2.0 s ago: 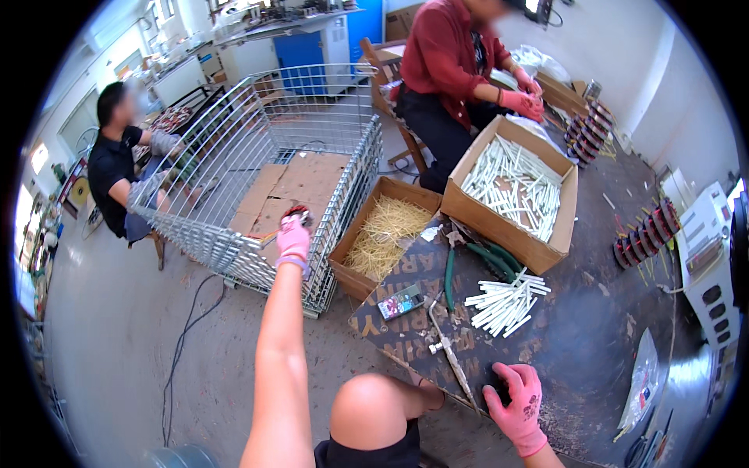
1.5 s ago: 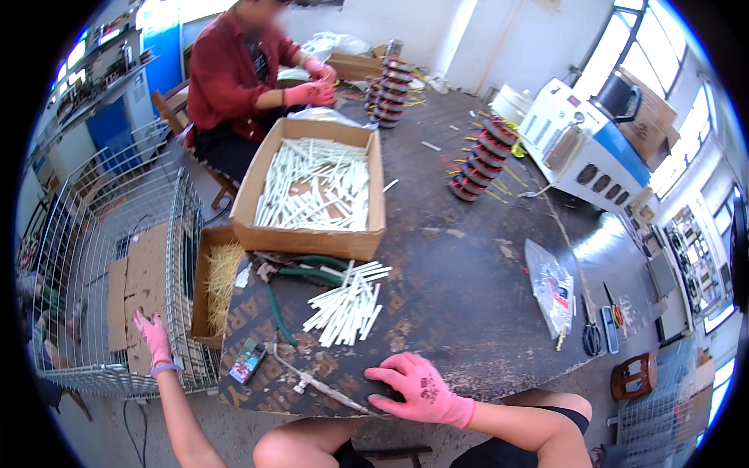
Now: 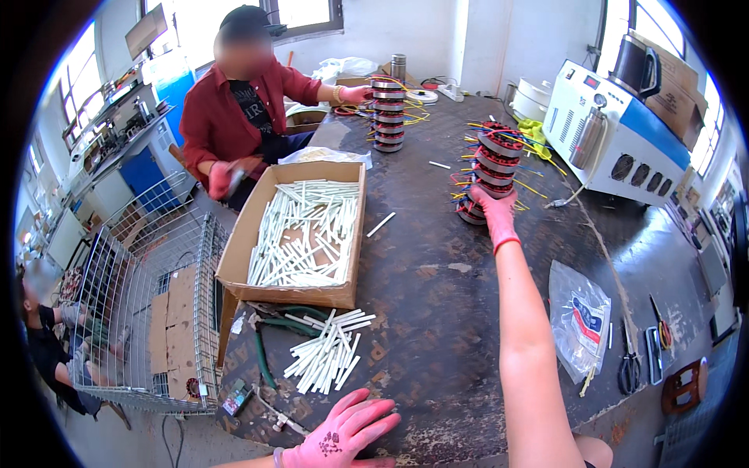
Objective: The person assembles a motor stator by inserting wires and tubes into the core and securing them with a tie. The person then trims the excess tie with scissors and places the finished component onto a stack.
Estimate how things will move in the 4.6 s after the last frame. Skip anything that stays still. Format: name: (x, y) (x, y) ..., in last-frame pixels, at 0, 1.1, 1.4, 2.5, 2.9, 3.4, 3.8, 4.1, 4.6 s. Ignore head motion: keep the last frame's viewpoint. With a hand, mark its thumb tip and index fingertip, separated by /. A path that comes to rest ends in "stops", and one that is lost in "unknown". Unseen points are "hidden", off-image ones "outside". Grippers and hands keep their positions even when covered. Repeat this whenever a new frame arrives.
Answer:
stack of stators with coloured wires: (491, 175) (463, 271) (463, 270) (475, 285) stops
stator with red, blue and yellow leads: (503, 139) (503, 238) (507, 236) outside outside outside outside outside outside
left hand: (393, 465)/(398, 417) (388, 446)/(392, 402) (388, 441)/(390, 398) (401, 424)/(396, 406) (440, 443)/(438, 429) (465, 456)/(465, 445) (474, 443)/(471, 434) (485, 457)/(481, 438) (482, 442)/(482, 428)
right hand: (469, 187)/(503, 179) (462, 307)/(459, 248) (476, 303)/(476, 250) (492, 410)/(502, 404) (456, 430)/(477, 422) (478, 435)/(473, 430) (498, 445)/(498, 440) (495, 445)/(495, 435) (502, 442)/(504, 435)

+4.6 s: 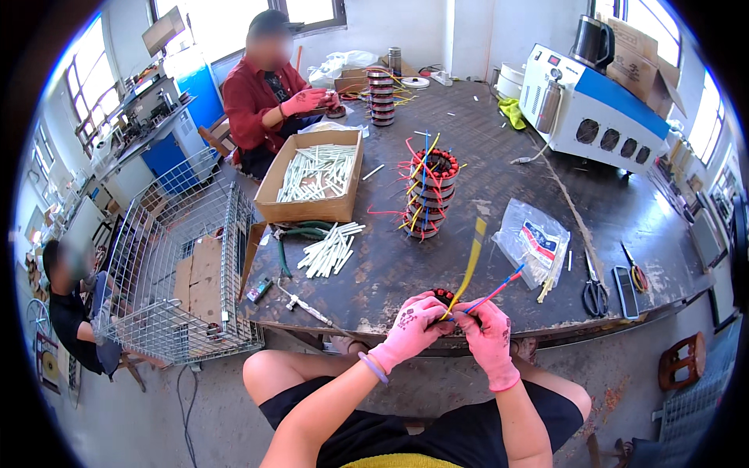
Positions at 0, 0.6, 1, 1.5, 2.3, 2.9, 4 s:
stator with red, blue and yellow leads: (441, 307) (440, 309) (439, 311) (435, 324) hidden hidden hidden
white insulating tube: hidden hidden hidden hidden hidden (337, 175) (497, 119)
left hand: (451, 330)/(449, 317) (461, 328)/(460, 318) (461, 329)/(458, 320) (475, 329)/(474, 317) (502, 344)/(503, 326) (502, 342)/(504, 321) (459, 316)/(463, 310)
right hand: (459, 313)/(460, 308) (479, 300)/(469, 299) (485, 304)/(477, 301) (303, 213)/(309, 215) (326, 201)/(336, 188) (325, 181)/(336, 179) (490, 95)/(482, 102)

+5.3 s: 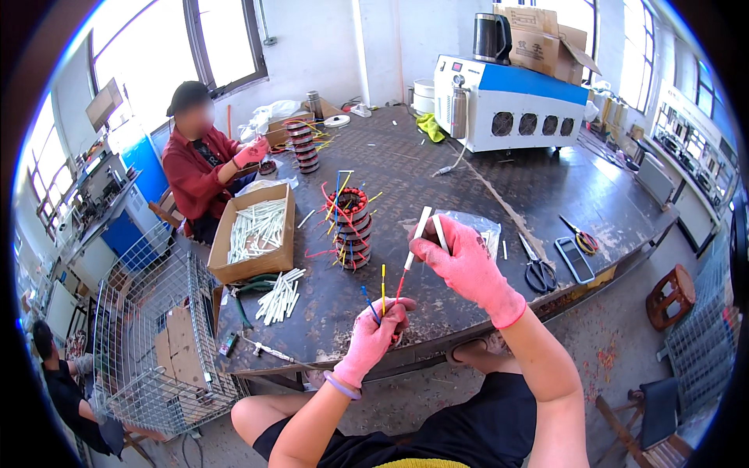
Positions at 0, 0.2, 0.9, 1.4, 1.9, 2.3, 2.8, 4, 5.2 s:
white insulating tube: (418, 238) (402, 269) (388, 284) (378, 275) (378, 270) (376, 283) (393, 270) (389, 316) (397, 320)
white insulating tube: (441, 235) (423, 264) (413, 299) (410, 293) (408, 286) (407, 293) (418, 281) (402, 315) (420, 296)
left hand: (400, 306)/(409, 310) (401, 307)/(410, 311) (387, 296)/(391, 280) (382, 276)/(390, 267) (379, 273)/(383, 262) (372, 265)/(378, 258) (395, 323)/(386, 300) (392, 284)/(400, 281) (382, 307)/(367, 283)
right hand: (414, 247)/(422, 248) (404, 274)/(412, 273) (392, 309)/(396, 300) (388, 300)/(395, 287) (387, 297)/(390, 293) (387, 301)/(394, 295) (394, 288)/(399, 283) (392, 325)/(397, 315) (417, 290)/(406, 296)

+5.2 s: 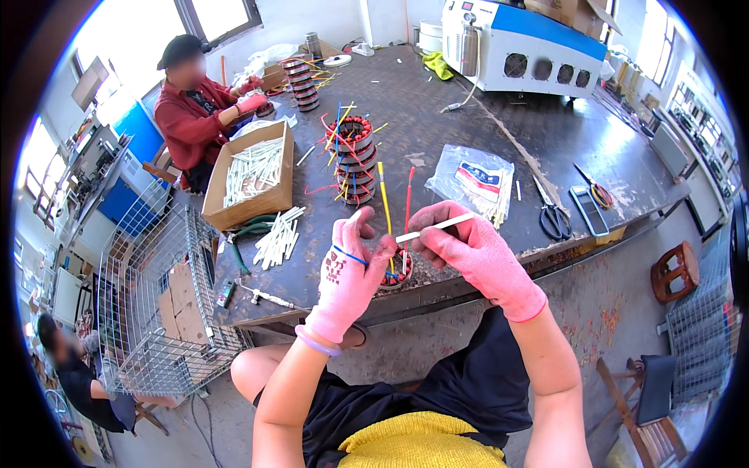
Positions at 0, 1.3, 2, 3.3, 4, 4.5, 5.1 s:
stator with red, blue and yellow leads: (392, 268) hidden (388, 273) (402, 253) (395, 258) (381, 267) hidden
white insulating tube: (405, 260) hidden hidden (417, 249) (411, 250) hidden hidden
white insulating tube: (434, 228) (393, 223) (394, 261) (408, 257) (403, 258) hidden hidden
white insulating tube: (518, 190) (518, 190) (518, 190) (518, 190) (489, 180) (400, 211) (392, 251)
left hand: (388, 244)/(371, 217) (413, 262)/(404, 259) (394, 248)/(406, 222) (357, 252)/(337, 210) (378, 255)/(380, 242) (393, 278)/(396, 263) (398, 276)/(391, 244)
right hand: (429, 223)/(416, 231) (390, 242)/(398, 228) (398, 270)/(410, 264) (516, 204)/(518, 202) (488, 190)/(480, 185) (391, 227)/(389, 220) (392, 263)/(393, 250)

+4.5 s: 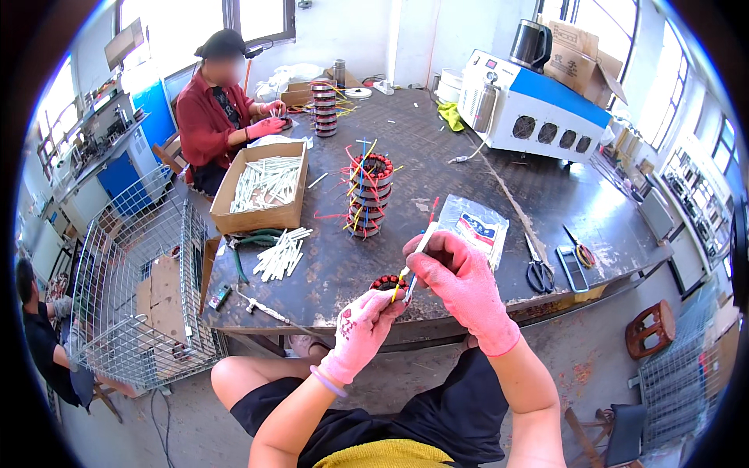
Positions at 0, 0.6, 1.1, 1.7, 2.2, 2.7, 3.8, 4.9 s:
white insulating tube: (420, 247) (402, 282) (392, 294) (384, 303) (383, 288) (370, 292) (385, 298) (386, 301)
left hand: (395, 307)/(400, 294) (400, 306)/(399, 276) (405, 273)/(422, 271) (385, 315)/(382, 300) (378, 297)/(375, 290) (377, 299)/(380, 291) (387, 283)/(393, 280) (291, 271)/(286, 265)
right hand: (411, 260)/(410, 254) (401, 293)/(402, 281) (387, 308)/(395, 306) (393, 325)/(407, 284) (389, 326)/(398, 290) (394, 317)/(397, 286) (383, 310)/(389, 306) (398, 331)/(398, 317)

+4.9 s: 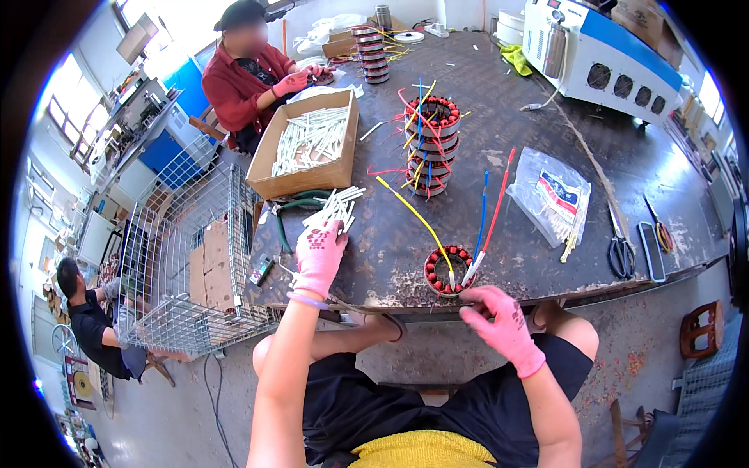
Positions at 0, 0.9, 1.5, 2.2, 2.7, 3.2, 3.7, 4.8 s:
white insulating tube: (469, 271) (469, 271) (469, 271) (468, 273) (467, 273) (459, 271) (454, 276) (461, 283)
thin white tube: hidden (328, 233) (417, 335) (426, 327) (437, 305) (431, 281) (435, 266) hidden
left hand: (344, 236)/(339, 229) (337, 245)/(333, 235) (399, 355)/(397, 338) (424, 294)/(444, 280) (435, 292)/(443, 274) (441, 289)/(426, 237) (441, 288)/(436, 243) (440, 306)/(437, 281)
right hand: (464, 315)/(465, 297) (418, 366)/(415, 351) (414, 336)/(403, 333) (423, 328)/(413, 335) (447, 303)/(450, 308) (451, 292)/(460, 255) (464, 272)/(453, 253) (445, 275)/(441, 264)

